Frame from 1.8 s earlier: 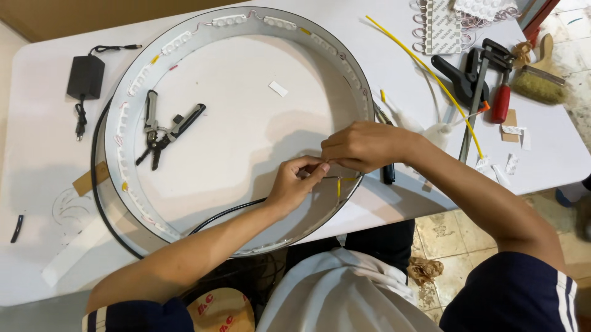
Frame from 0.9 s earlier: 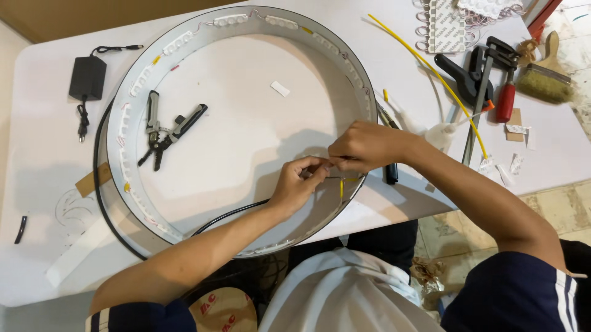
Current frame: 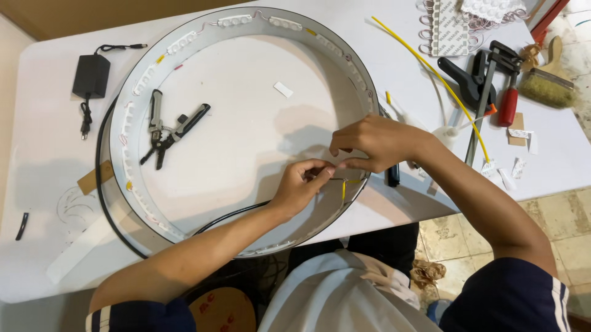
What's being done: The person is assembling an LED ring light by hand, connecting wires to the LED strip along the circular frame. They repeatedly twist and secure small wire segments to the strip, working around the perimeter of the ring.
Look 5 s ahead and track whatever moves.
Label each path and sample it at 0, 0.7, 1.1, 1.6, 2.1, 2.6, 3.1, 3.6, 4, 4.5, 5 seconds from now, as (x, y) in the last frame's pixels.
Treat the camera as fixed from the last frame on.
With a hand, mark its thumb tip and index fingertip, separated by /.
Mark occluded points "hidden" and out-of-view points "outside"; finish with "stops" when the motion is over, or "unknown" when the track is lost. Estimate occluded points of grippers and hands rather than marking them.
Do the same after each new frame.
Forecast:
left hand: (333, 170)/(336, 169) (332, 168)/(334, 168) (330, 167)/(333, 168) (333, 175)/(334, 175) (338, 182)/(339, 178) (347, 183)/(346, 178) (347, 183)/(346, 181) stops
right hand: (336, 166)/(347, 160) (335, 159)/(348, 161) (343, 147)/(353, 146) (350, 176)/(346, 175) (346, 178)/(351, 177) (347, 179)/(345, 175) (352, 173)/(346, 179) (351, 175)/(349, 181) (352, 175)/(348, 183) (348, 181)/(349, 180) (335, 178)/(351, 179)

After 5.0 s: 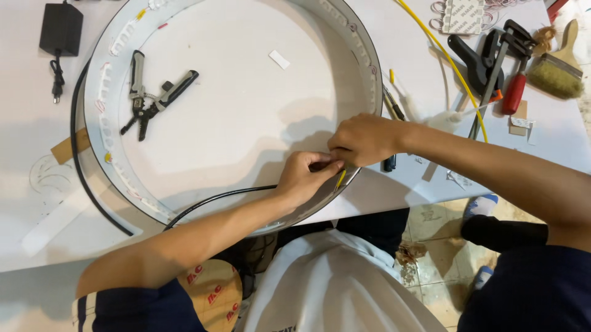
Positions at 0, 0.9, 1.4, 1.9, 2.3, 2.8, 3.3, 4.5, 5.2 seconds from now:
right hand: (331, 157)/(347, 160) (345, 152)/(341, 156) (345, 155)/(351, 158) (345, 140)/(337, 144) (346, 155)/(344, 159) (341, 160)/(345, 160) (338, 130)/(348, 134) (341, 161)/(350, 161) (343, 159)/(349, 158)

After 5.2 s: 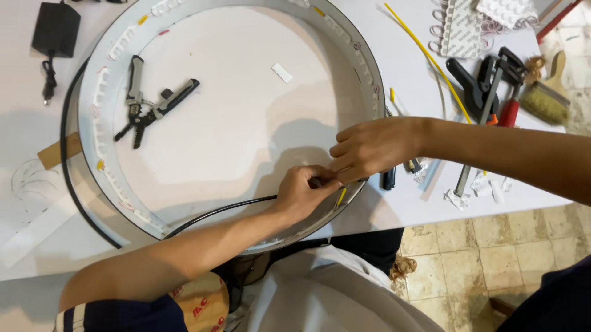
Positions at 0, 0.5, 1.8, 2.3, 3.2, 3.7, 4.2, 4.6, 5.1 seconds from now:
right hand: (345, 175)/(351, 174) (337, 171)/(347, 171) (337, 172)/(347, 169) (345, 178)/(354, 176) (349, 170)/(347, 176) (342, 171)/(347, 174) (336, 167)/(348, 175) (337, 169)/(352, 176) (348, 177)/(347, 174)

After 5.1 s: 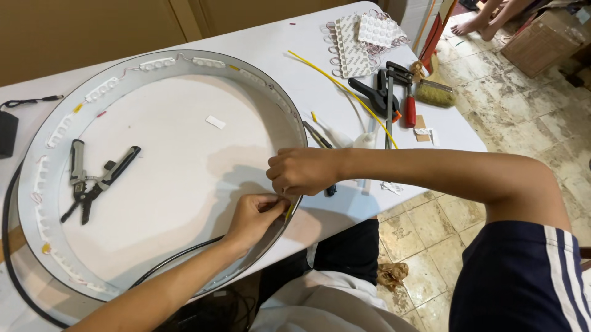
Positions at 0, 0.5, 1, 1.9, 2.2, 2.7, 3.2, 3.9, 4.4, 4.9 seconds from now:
right hand: (286, 193)/(284, 192) (284, 191)/(286, 189) (282, 193)/(299, 195) (282, 194)/(285, 192) (282, 195)/(288, 195) (283, 192)/(293, 196) (285, 189)/(283, 194) (274, 180)/(283, 181) (288, 187)/(297, 183) (285, 192)/(295, 193)

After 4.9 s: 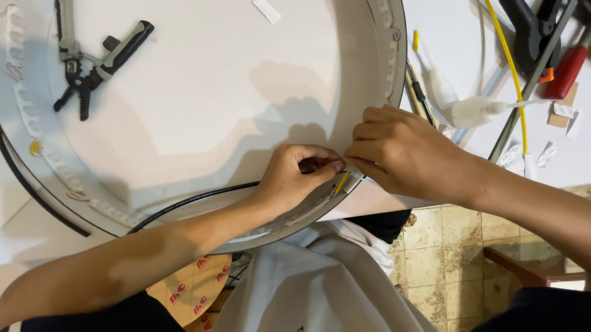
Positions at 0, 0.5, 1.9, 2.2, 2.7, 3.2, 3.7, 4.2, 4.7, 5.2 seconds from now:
black power cable: (185, 202) (185, 200) (187, 190) (187, 190) (188, 189) (189, 191) (193, 191) (193, 189) (197, 197) (197, 201)
left hand: (344, 166)/(344, 159) (343, 165)/(345, 164) (340, 165)/(342, 161) (343, 171)/(343, 163) (350, 171)/(343, 161) (347, 173)/(345, 166) (353, 174)/(343, 167) (352, 160)/(352, 161) (354, 160)/(343, 144) (356, 158)/(344, 145)
right hand: (351, 159)/(364, 165) (346, 159)/(357, 162) (348, 161)/(353, 168) (347, 162)/(356, 168) (348, 163)/(365, 170) (352, 161)/(365, 171) (357, 158)/(374, 176) (353, 161)/(361, 167) (354, 169)/(356, 167) (356, 163)/(356, 168)

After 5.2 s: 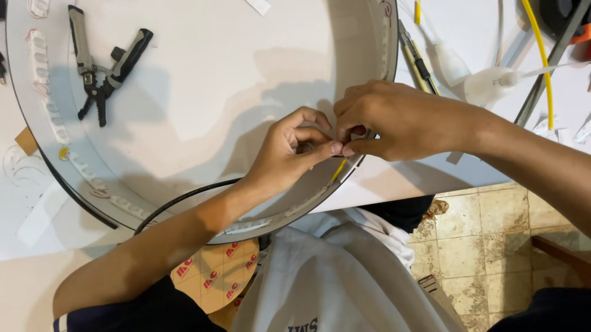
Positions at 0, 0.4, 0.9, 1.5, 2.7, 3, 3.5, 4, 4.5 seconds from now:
left hand: (339, 146)/(329, 133) (335, 148)/(332, 118) (334, 153)/(332, 125) (340, 159)/(345, 153) (338, 153)/(342, 156) (338, 155)/(344, 152) (332, 152)/(337, 153) (331, 152)/(338, 150) (323, 151)/(312, 127)
right hand: (343, 151)/(344, 156) (342, 151)/(346, 153) (337, 153)/(346, 149) (334, 153)/(352, 150) (341, 152)/(347, 143) (342, 150)/(345, 148) (344, 152)/(343, 152) (333, 156)/(344, 150) (334, 148)/(338, 148)

